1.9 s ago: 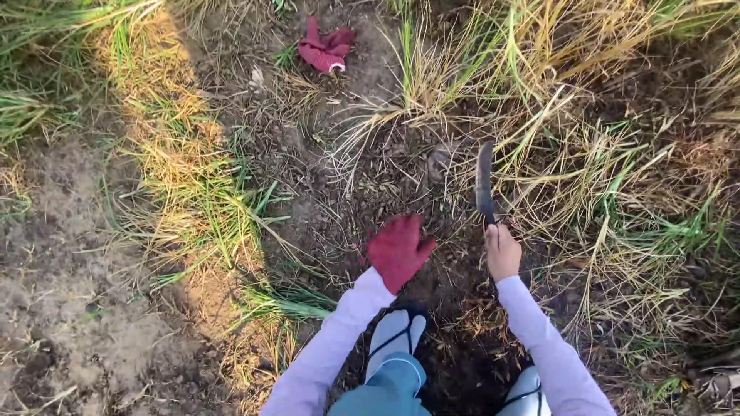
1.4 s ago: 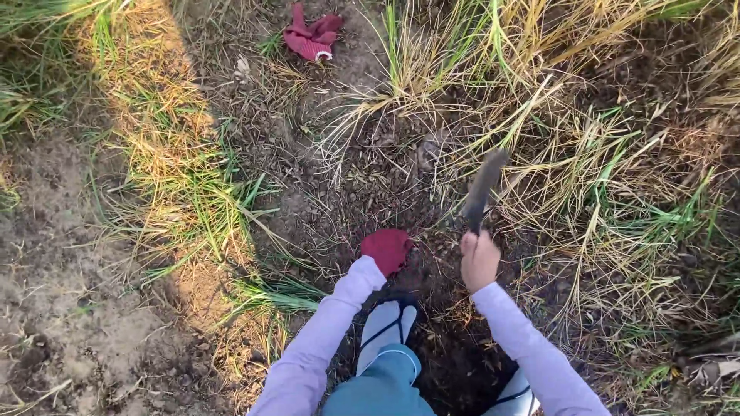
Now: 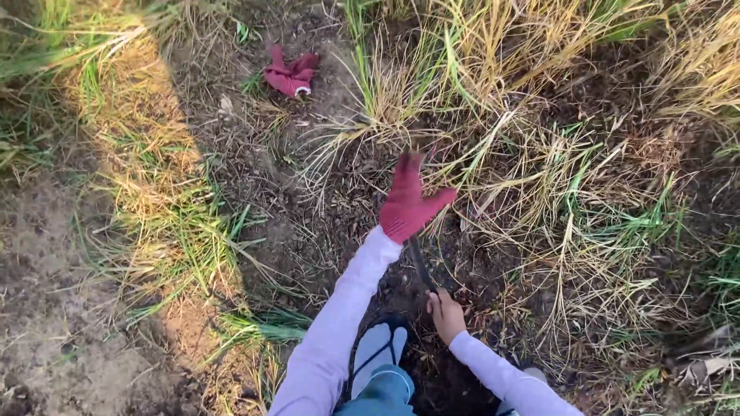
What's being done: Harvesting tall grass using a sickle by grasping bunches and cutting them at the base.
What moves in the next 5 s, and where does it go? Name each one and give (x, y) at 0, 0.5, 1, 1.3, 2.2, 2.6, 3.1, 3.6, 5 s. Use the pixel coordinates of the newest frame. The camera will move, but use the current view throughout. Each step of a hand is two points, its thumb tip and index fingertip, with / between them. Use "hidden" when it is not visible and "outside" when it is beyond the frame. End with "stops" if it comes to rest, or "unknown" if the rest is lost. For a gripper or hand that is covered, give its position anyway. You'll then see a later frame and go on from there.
dark curved sickle: (421, 266) (494, 186) (581, 197) (474, 189) (564, 215) (594, 240) (580, 262) (541, 223) (576, 179)
loose bundle of cut grass: (491, 168) (513, 169) (614, 207) (641, 216) stops
long dry brown leaf: (481, 206) (481, 206) (481, 206) (505, 202) (635, 192) stops
left hand: (459, 190)/(417, 146) (399, 228)/(391, 215) (448, 209)/(437, 192) (449, 213)/(444, 202) (513, 246)/(500, 222) (500, 194)/(523, 183) (521, 180)/(532, 169) (502, 169)/(492, 181) (485, 185)/(491, 183)
right hand: (431, 289)/(428, 290) (501, 225)/(503, 224) (562, 241)/(564, 233) (483, 240)/(483, 234) (590, 261)/(585, 265) (602, 274)/(601, 271) (591, 304)/(589, 297) (542, 259)/(543, 253) (534, 216)/(525, 220)

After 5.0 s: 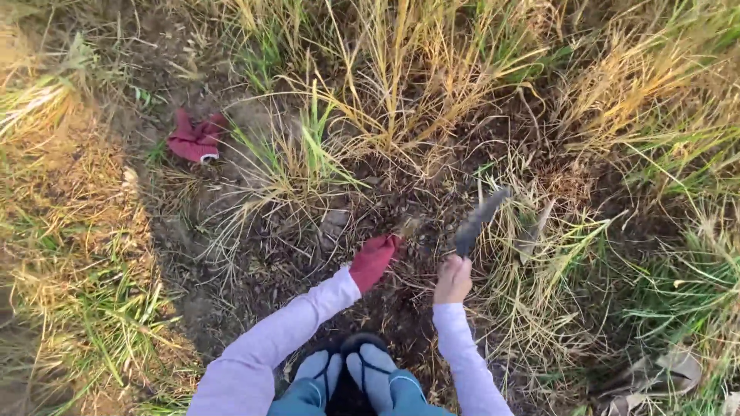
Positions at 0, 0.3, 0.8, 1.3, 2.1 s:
dark curved sickle: (478, 223) (404, 250) (423, 269) (348, 261) (308, 109)
green and yellow grass bunch: (294, 183) (294, 183) (289, 174) (234, 214) (251, 197)
small tuft of dry grass: (408, 229) (499, 250) hidden hidden hidden
left hand: (388, 239)/(395, 236) (475, 281)/(471, 265) (318, 197)/(317, 192) (284, 189)/(281, 185) (274, 207)/(268, 217)
right hand: (442, 264)/(436, 266) (417, 282)/(411, 285) (427, 302)/(418, 311) (368, 293)/(365, 302) (321, 161)/(329, 156)

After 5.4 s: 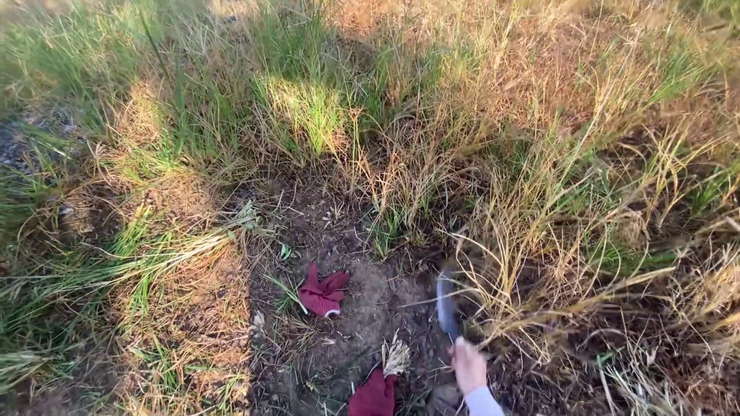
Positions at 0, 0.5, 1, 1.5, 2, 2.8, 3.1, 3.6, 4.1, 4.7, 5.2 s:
dark curved sickle: (446, 306) (480, 303) (412, 336) (443, 282) (447, 331) (413, 328) (450, 317) (417, 341) (423, 314) (438, 302) (428, 370)
right hand: (459, 341)/(450, 353) (461, 338)/(465, 332) (443, 367)/(443, 359) (458, 327)/(456, 326) (444, 381)/(449, 378) (433, 374)/(440, 377) (439, 362)/(440, 368) (430, 375)/(435, 368) (437, 354)/(444, 349) (433, 346)/(438, 349) (444, 405)/(449, 410)

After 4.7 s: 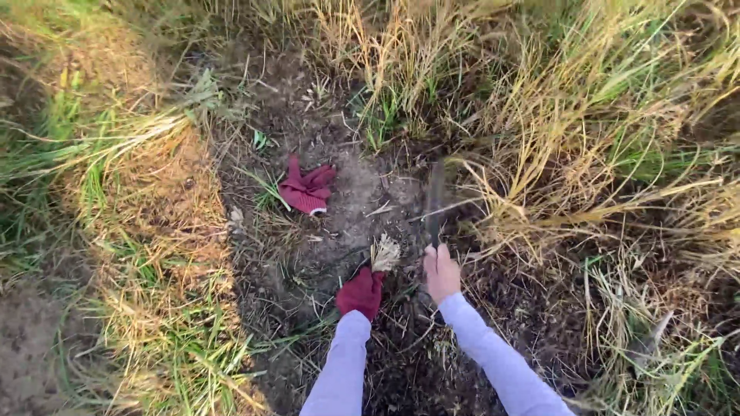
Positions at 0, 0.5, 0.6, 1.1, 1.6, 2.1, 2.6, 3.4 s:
dark curved sickle: (435, 206) (417, 270) (421, 255) (422, 273) (431, 275) (437, 270) stops
green and yellow grass bunch: (383, 255) (381, 262) (378, 261) (387, 261) (381, 268) (389, 301) (577, 280) hidden
left hand: (381, 270)/(369, 279) (387, 273)/(370, 282) (386, 268)/(365, 277) (390, 266)/(383, 260) (395, 280)/(390, 278) (401, 319)/(389, 332) (589, 355)/(569, 274) (399, 270)/(380, 272)
right hand: (426, 251)/(429, 252) (429, 303)/(434, 305) (436, 302)/(438, 304) (436, 316)/(434, 324) (439, 313)/(434, 320) (446, 309)/(439, 317) (431, 324)/(418, 324) (454, 308)/(452, 301)

